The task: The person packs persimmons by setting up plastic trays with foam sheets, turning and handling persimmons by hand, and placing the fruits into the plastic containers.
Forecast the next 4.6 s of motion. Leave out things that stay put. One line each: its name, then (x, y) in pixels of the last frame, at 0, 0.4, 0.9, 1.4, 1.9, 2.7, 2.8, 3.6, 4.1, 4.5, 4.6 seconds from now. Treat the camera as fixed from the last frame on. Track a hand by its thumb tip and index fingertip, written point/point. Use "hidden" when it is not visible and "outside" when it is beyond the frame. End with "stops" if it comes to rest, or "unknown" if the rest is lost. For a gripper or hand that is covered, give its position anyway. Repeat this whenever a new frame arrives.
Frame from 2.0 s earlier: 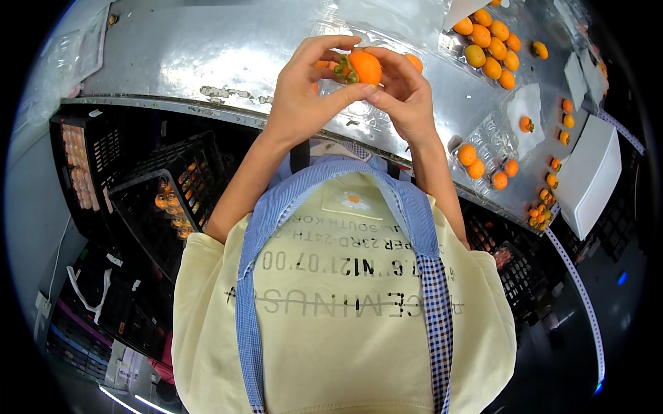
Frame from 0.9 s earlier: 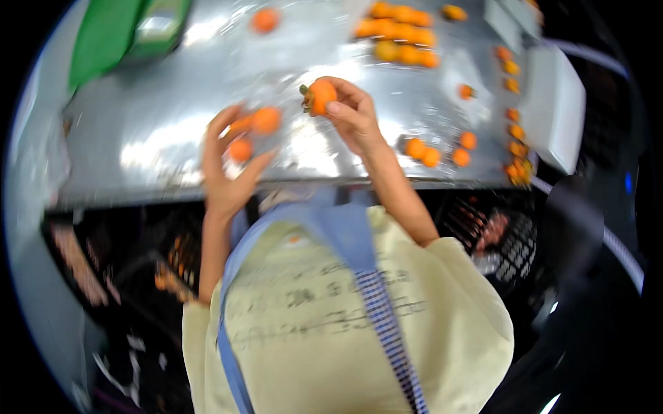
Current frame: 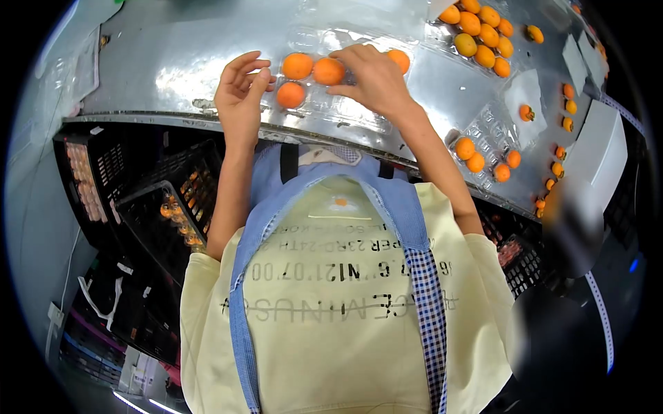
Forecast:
large orange persimmon: (328, 71) (335, 65) (354, 82) (365, 83) (385, 50) (364, 56) (369, 50) (373, 55) stops
stack of clear plastic clamshell trays: hidden hidden hidden hidden hidden hidden hidden outside (594, 93) (583, 233) (564, 247)
left hand: (267, 71)/(258, 55) (303, 87)/(290, 57) (347, 108)/(345, 59) (358, 104)/(354, 61) (347, 34)/(350, 19) (301, 27)/(306, 13) (299, 29)/(301, 14) unknown
right hand: (339, 82)/(343, 55) (337, 71)/(338, 55) (375, 70)/(337, 67) (392, 71)/(350, 66) (380, 63)/(393, 37) (364, 63)/(373, 38) (375, 53)/(394, 21) (577, 50)/(556, 36) (594, 153)/(582, 126) (568, 275)/(564, 245) (550, 290)/(548, 288)

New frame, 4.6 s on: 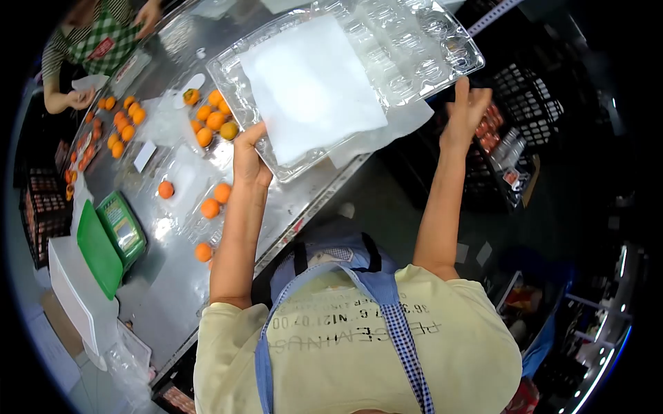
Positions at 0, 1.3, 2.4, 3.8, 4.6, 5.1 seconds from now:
stack of clear plastic clamshell trays: (345, 78) (520, 90) (569, 90) (552, 75) (559, 90) (546, 109)
left hand: (267, 121)/(276, 111) (476, 83)/(470, 78) (555, 69)/(542, 71) (517, 47)/(518, 63) (528, 83)/(520, 74) (519, 93)/(510, 85)
right hand: (457, 78)/(474, 76) (511, 114)/(516, 117) (546, 97)/(553, 95) (564, 112)/(560, 111) (565, 155)/(557, 149) (545, 169)/(533, 161)

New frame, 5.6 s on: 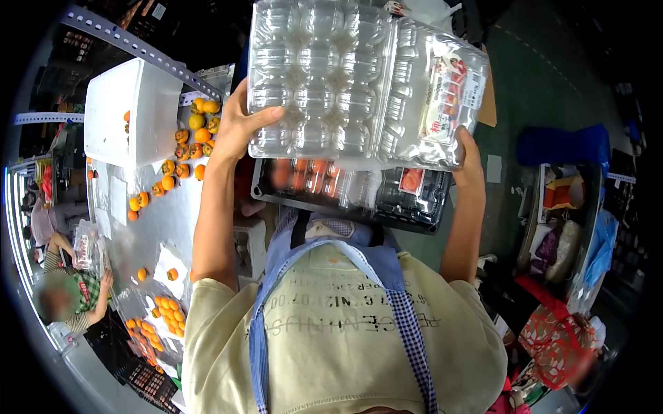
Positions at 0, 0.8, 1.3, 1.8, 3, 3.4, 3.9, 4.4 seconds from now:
stack of clear plastic clamshell trays: (368, 88) outside outside outside outside outside (368, 2) (368, 7)
right hand: (460, 128)/(446, 121) outside outside outside outside (397, 4)/outside (387, 28)/outside (391, 34)/(366, 3)

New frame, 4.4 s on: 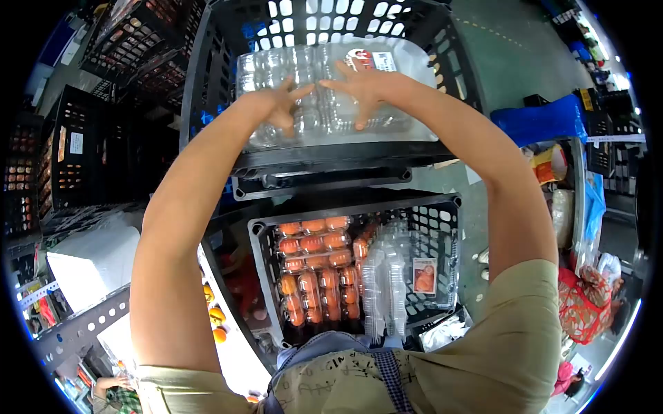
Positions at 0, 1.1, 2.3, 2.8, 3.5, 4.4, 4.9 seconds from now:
bunch of white foam sheets: (135, 347) (135, 347) (135, 347) (135, 347) (135, 348) (93, 304) (127, 352)

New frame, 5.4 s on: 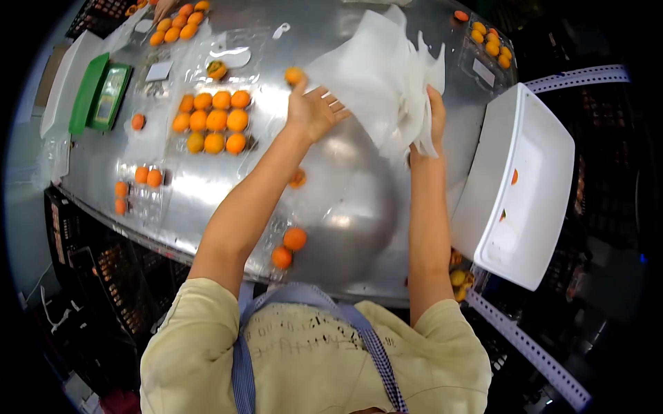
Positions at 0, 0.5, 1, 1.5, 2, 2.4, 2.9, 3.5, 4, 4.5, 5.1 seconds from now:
bunch of white foam sheets: (378, 83) (233, 173) (165, 210) (153, 217) (142, 212) (134, 201) (141, 220) (221, 252) (442, 383) (460, 401) hidden
left hand: (315, 79)/(340, 84) (177, 183)/(195, 169) (144, 230)/(151, 209) (137, 222)/(143, 210) (128, 210)/(134, 202) (121, 202)/(131, 195) (129, 224)/(142, 215) (219, 258)/(223, 233) (372, 336)/(380, 317) (381, 311)/(404, 305) (373, 307)/(394, 300)
right hand: (422, 83)/(403, 73) (294, 178)/(283, 169) (159, 221)/(166, 205) (154, 201)/(154, 183) (171, 83)/(179, 85) (126, 199)/(120, 188) (149, 256)/(144, 246) (202, 293)/(238, 255) (424, 390)/(445, 389) (453, 406)/(462, 409) (435, 388)/(440, 385)

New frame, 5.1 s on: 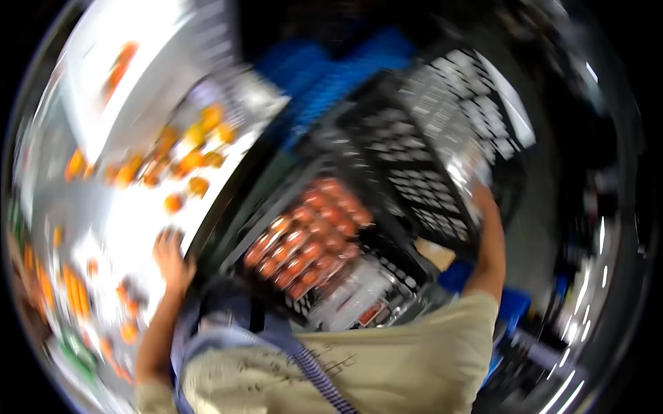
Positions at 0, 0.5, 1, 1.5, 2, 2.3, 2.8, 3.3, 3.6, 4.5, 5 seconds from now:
square white foam liner: (86, 322) (86, 322) (86, 322) (86, 322) (86, 322) (86, 322) (86, 322) (87, 326) (89, 336) (89, 334) hidden
left hand: (190, 248)/(181, 225) (185, 251)/(165, 229) (108, 321)/(105, 316) (105, 356)/(104, 354) (109, 352)/(111, 347) (112, 357)/(108, 355) (112, 355)/(108, 351) (111, 350)/(109, 348) (104, 353)/(101, 351) (93, 338)/(89, 334) (116, 353)/(114, 357)
right hand: (478, 194)/(481, 185) (496, 165)/(506, 153) (114, 268)/(118, 251) (90, 295)/(86, 286) (113, 335)/(103, 322) (115, 336)/(104, 325) (90, 337)/(87, 336) (88, 323)/(81, 318) (84, 332)/(79, 327) (83, 324)/(81, 320) (95, 346)/(93, 344)

